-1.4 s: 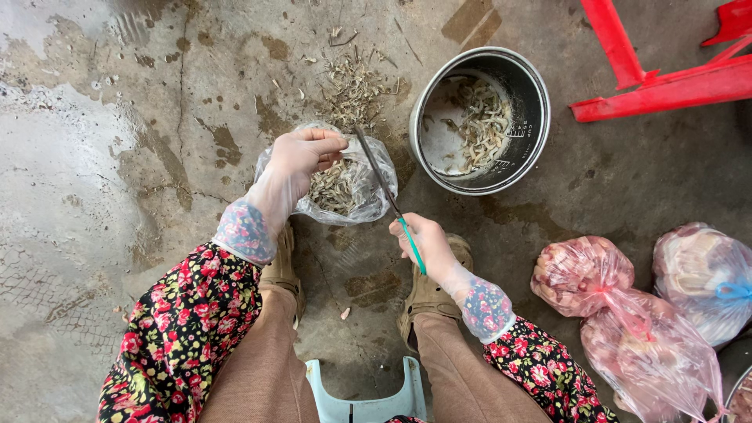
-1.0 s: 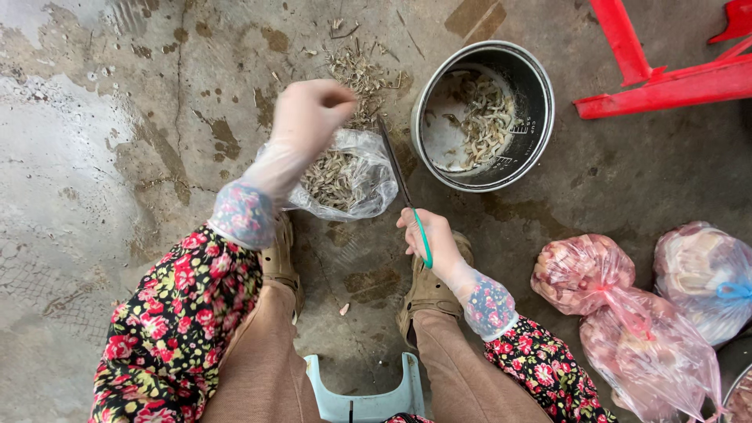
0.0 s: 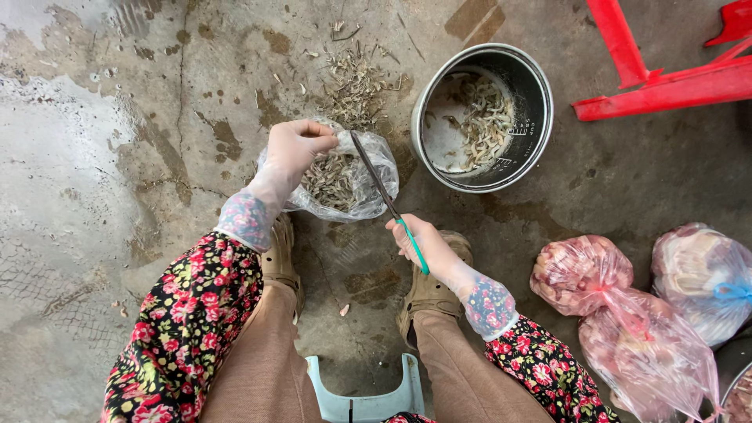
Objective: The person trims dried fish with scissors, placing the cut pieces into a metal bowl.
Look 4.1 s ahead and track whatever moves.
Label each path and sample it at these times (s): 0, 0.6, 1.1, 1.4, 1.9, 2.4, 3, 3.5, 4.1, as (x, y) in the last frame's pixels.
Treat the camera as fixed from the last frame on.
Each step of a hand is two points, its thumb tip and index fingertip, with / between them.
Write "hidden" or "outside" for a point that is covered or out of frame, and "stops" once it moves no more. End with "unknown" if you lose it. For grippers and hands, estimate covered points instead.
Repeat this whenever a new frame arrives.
small dried fish: (337, 136) (341, 139) (366, 139) hidden hidden hidden hidden hidden hidden
small dried fish: hidden hidden hidden hidden hidden hidden (329, 169) (328, 152) (338, 141)
left hand: (334, 141)/(331, 137) (341, 147)/(337, 141) (362, 143)/(357, 145) (458, 122)/(457, 131) (329, 135)/(332, 131) (331, 172)/(335, 170) (323, 179)/(320, 176) (315, 151)/(316, 148) (336, 149)/(330, 136)

